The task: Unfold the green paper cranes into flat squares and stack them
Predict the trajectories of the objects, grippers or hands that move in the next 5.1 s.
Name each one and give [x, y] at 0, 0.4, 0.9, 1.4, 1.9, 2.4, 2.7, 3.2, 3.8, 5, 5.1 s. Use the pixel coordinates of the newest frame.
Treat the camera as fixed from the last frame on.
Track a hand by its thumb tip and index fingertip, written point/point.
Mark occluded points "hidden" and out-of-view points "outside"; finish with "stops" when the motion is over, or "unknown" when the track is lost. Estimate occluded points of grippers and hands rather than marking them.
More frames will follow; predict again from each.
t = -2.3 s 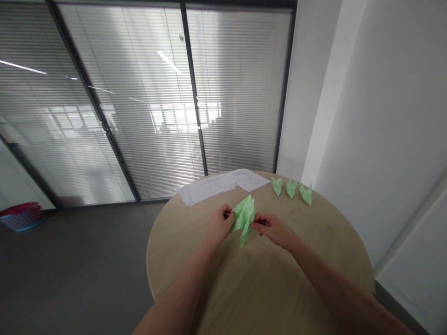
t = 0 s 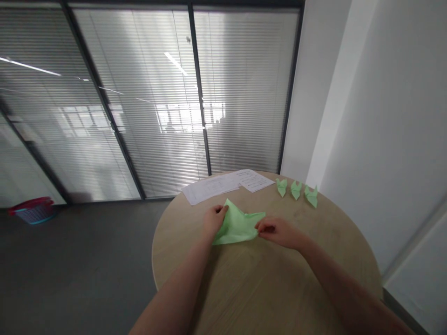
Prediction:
green origami paper sheet: [237, 226] [238, 221] [244, 227] [247, 230] [247, 233] [245, 232] [246, 231] [247, 230] [244, 230] [247, 227] [247, 227]
left hand: [227, 208]/[227, 214] [224, 204]/[220, 210] [226, 213]/[224, 216] [227, 216]/[225, 212] [241, 231]/[245, 230] [246, 228]/[239, 216] [241, 222]/[232, 211] [240, 221]/[232, 210] [234, 218]/[224, 208] [237, 221]/[227, 211] [237, 221]/[227, 211]
right hand: [259, 234]/[258, 236] [265, 229]/[264, 232] [269, 229]/[267, 233] [262, 224]/[263, 231] [254, 239]/[258, 225] [252, 233]/[255, 219] [256, 229]/[259, 216] [260, 222]/[253, 209] [249, 220]/[252, 210] [247, 218]/[246, 208] [249, 218]/[251, 209]

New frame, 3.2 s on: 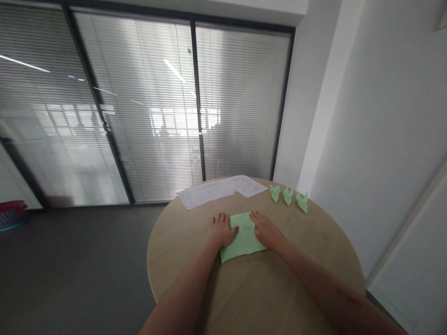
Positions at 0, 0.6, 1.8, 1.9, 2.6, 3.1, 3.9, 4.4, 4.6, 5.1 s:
left hand: [237, 226]/[228, 215] [231, 223]/[221, 213] [234, 226]/[223, 216] [234, 226]/[223, 216] [242, 228]/[239, 217] [243, 229]/[233, 218] [243, 229]/[234, 218] [236, 227]/[228, 217] [233, 226]/[225, 216] [223, 222]/[214, 215]
right hand: [256, 226]/[249, 215] [245, 225]/[248, 215] [243, 223]/[242, 213] [245, 223]/[247, 214] [252, 220]/[256, 212] [256, 220]/[260, 212] [260, 222]/[256, 211] [246, 226]/[250, 215] [253, 226]/[257, 216] [262, 224]/[262, 215]

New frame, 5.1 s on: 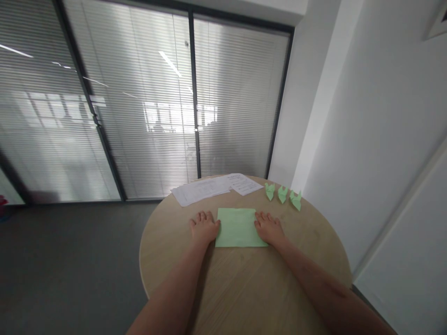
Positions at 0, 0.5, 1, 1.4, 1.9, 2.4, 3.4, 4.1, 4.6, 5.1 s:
green origami paper sheet: [240, 227] [239, 227] [241, 227] [241, 228] [236, 225] [237, 225] [232, 222] [232, 222] [233, 220] [210, 202]
left hand: [218, 220]/[208, 213] [216, 216]/[212, 209] [242, 233]/[234, 220] [235, 229]/[226, 217] [228, 226]/[220, 215] [232, 230]/[225, 217] [210, 222]/[206, 222] [213, 221]/[210, 222] [215, 220]/[216, 212] [202, 213]/[199, 203]
right hand: [256, 222]/[256, 214] [258, 223]/[257, 215] [257, 223]/[257, 214] [257, 224]/[257, 215] [254, 225]/[255, 215] [248, 240]/[247, 223] [255, 231]/[253, 220] [255, 226]/[251, 224] [255, 224]/[250, 222] [260, 221]/[257, 216]

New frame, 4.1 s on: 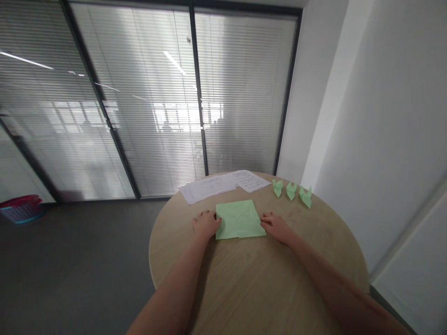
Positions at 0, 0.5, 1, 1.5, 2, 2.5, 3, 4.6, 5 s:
green origami paper sheet: [238, 219] [239, 217] [216, 199] [207, 200] [200, 201] [195, 202] stops
left hand: [219, 218]/[217, 219] [221, 217]/[222, 208] [208, 210]/[206, 200] unknown
right hand: [262, 223]/[258, 221] [262, 222]/[257, 219] [267, 218]/[264, 212] [267, 219]/[263, 215] [266, 221]/[262, 217] [268, 223]/[264, 217] [266, 223]/[266, 214] [312, 192]/[316, 191] unknown

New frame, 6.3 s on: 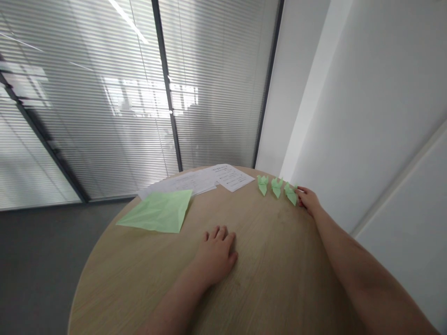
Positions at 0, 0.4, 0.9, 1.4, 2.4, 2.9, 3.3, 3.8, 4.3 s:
green paper crane: [291, 195] [291, 195] [291, 195] [291, 195] [296, 194] [250, 221] [246, 231] [242, 237] [243, 242]
left hand: [235, 254]/[234, 235] [234, 255]/[234, 236] [232, 255]/[233, 235] [232, 255]/[233, 235] [233, 257]/[234, 238] [220, 224]/[223, 217] [223, 222]/[226, 217] [224, 225]/[227, 218] [227, 229]/[231, 222]

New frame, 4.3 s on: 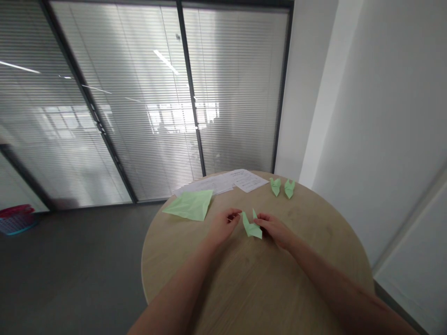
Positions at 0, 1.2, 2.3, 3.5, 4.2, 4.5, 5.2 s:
green paper crane: [252, 228] [253, 231] [252, 234] [248, 231] [245, 223] [244, 218] [249, 221]
left hand: [239, 216]/[243, 213] [239, 219]/[244, 217] [242, 216]/[243, 221] [246, 221]/[243, 225] [241, 214]/[239, 217] [241, 215]/[240, 215] [244, 220]/[246, 219]

